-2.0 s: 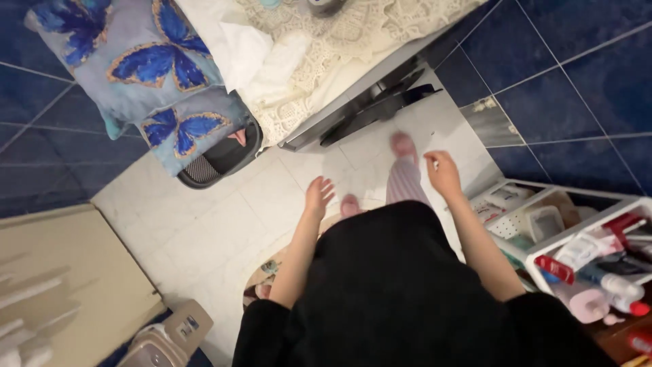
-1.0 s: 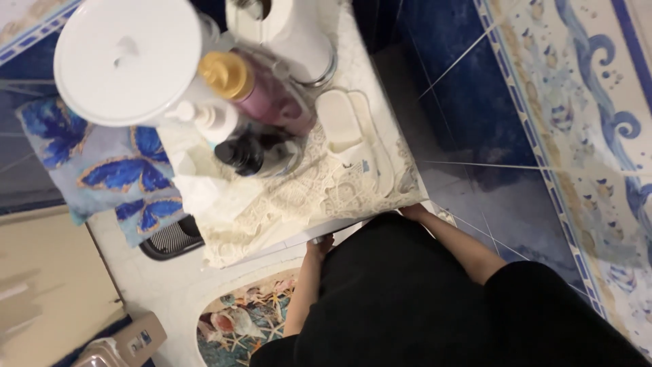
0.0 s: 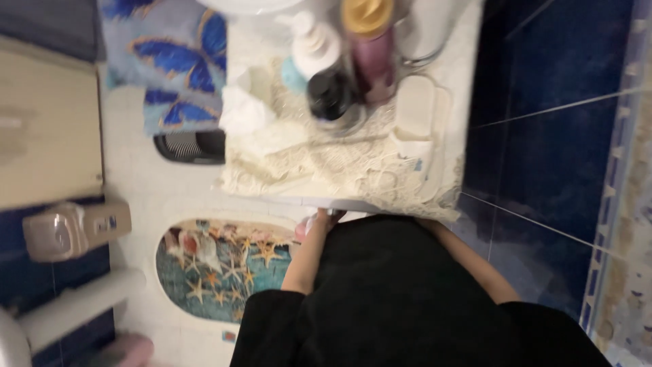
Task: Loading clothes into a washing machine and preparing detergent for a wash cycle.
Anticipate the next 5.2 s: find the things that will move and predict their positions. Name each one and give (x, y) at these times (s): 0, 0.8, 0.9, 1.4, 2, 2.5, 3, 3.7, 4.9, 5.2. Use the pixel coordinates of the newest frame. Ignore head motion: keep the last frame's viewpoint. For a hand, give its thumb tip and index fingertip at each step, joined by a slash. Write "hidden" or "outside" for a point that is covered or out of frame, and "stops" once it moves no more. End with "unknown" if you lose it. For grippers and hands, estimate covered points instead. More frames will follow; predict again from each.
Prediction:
cream lace cloth: (341, 163) (341, 163) (341, 163) (319, 157) (281, 173) (253, 209) (211, 274) stops
silver program dial: hidden (208, 293) (208, 293) (208, 293) (208, 293) (208, 293) (277, 240) (288, 230) (294, 230) (293, 235)
left hand: (323, 197)/(333, 197) (267, 256)/(264, 247) (258, 260)/(255, 251) (198, 194)/(192, 185) (190, 159)/(189, 160) (196, 182)/(189, 174) (198, 256)/(188, 247) (203, 256)/(196, 248) (215, 256)/(208, 248) (212, 258)/(207, 249)
right hand: (410, 203)/(413, 186) (374, 227)/(376, 225) (373, 228)/(374, 224) (434, 207)/(454, 195) (425, 170)/(437, 165) (370, 238)/(379, 235) (317, 196)/(338, 195) (326, 187)/(336, 184) (339, 188)/(337, 185) (351, 196)/(363, 189)

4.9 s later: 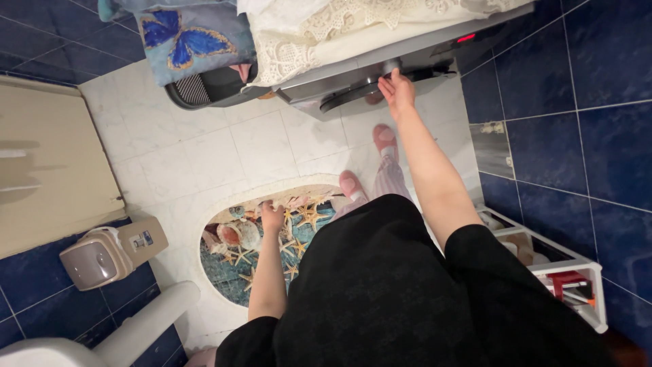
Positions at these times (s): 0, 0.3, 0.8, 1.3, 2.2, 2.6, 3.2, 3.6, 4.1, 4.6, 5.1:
left hand: (281, 205)/(270, 200) (279, 206)/(270, 202) (281, 204)/(271, 201) (283, 203)/(272, 198) (288, 203)/(276, 198) (287, 205)/(275, 200) (286, 197)/(278, 191) (287, 200)/(278, 195) (288, 197)/(278, 193) (273, 196)/(270, 194) (284, 199)/(284, 199)
right hand: (395, 68)/(390, 71) (413, 67)/(420, 63) (422, 67)/(433, 54) (422, 66)/(431, 53) (431, 76)/(437, 64) (429, 75)/(442, 53) (423, 82)/(432, 62) (423, 78)/(432, 59) (424, 88)/(425, 81) (414, 197)/(413, 199) (427, 104)/(440, 84)

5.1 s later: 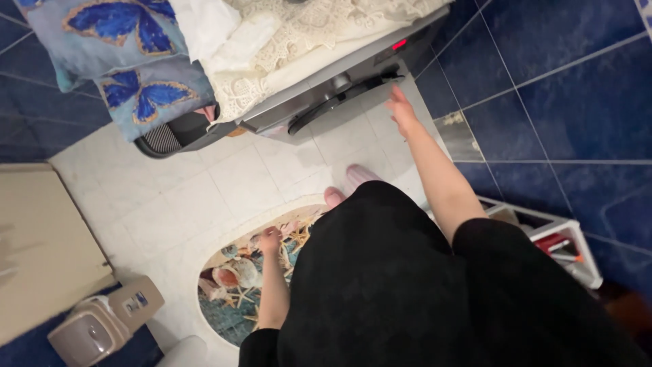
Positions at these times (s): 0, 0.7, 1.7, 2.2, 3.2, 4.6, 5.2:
cream lace cloth: (316, 31) (316, 31) (316, 31) (316, 31) (299, 37) (318, 30) (318, 30)
detergent drawer with blue insert: (277, 112) (277, 112) (277, 112) (277, 112) (277, 112) (285, 114) (300, 128)
left hand: (277, 225)/(277, 225) (296, 224)/(297, 224) (297, 226)/(297, 226) (301, 226)/(302, 227) (237, 127)/(210, 120) (275, 117)/(282, 118) (293, 146)/(299, 148)
right hand: (388, 104)/(395, 84) (375, 81)/(380, 65) (373, 84)/(375, 69) (395, 122)/(394, 125) (343, 42)/(342, 39) (325, 90)/(314, 79) (347, 115)/(341, 110)

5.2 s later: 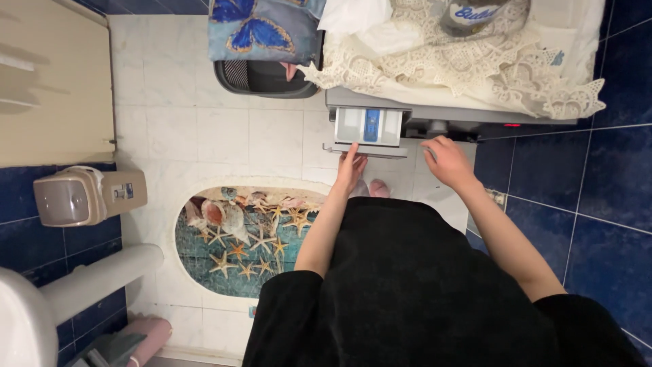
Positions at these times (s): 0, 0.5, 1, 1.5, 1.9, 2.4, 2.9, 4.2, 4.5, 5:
black detergent bottle: (474, 15) (474, 15) (474, 15) outside outside outside outside outside outside outside
black bottle cap: hidden hidden hidden outside outside outside outside (382, 52) (341, 73) (347, 72)
left hand: (354, 145)/(355, 147) (350, 156)/(351, 157) (399, 123)/(387, 100) outside outside outside (484, 5)/outside (390, 66)/(379, 42) (353, 87)/(342, 63) (356, 87)/(345, 63)
right hand: (426, 152)/(423, 145) (437, 167)/(437, 158) (549, 10)/(552, 8) outside outside outside outside (437, 5)/outside outside outside

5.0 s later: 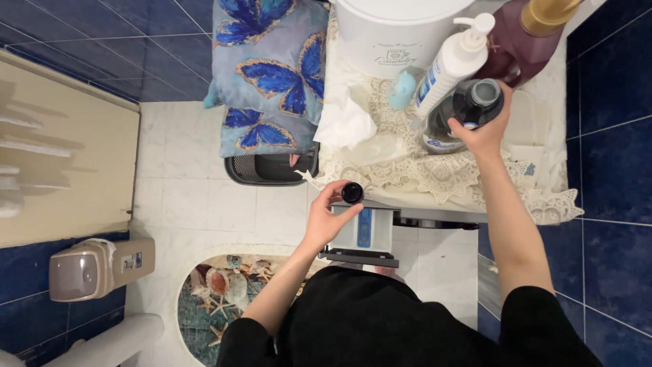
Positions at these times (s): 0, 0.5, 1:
black detergent bottle: (461, 116) (502, 162) (494, 320)
black bottle cap: (351, 193) (365, 208) (403, 273)
left hand: (360, 208)/(350, 184) (374, 224)/(363, 197) (409, 290)/(398, 260)
right hand: (452, 120)/(490, 88) (494, 177)/(537, 123) (500, 332)/(487, 262)

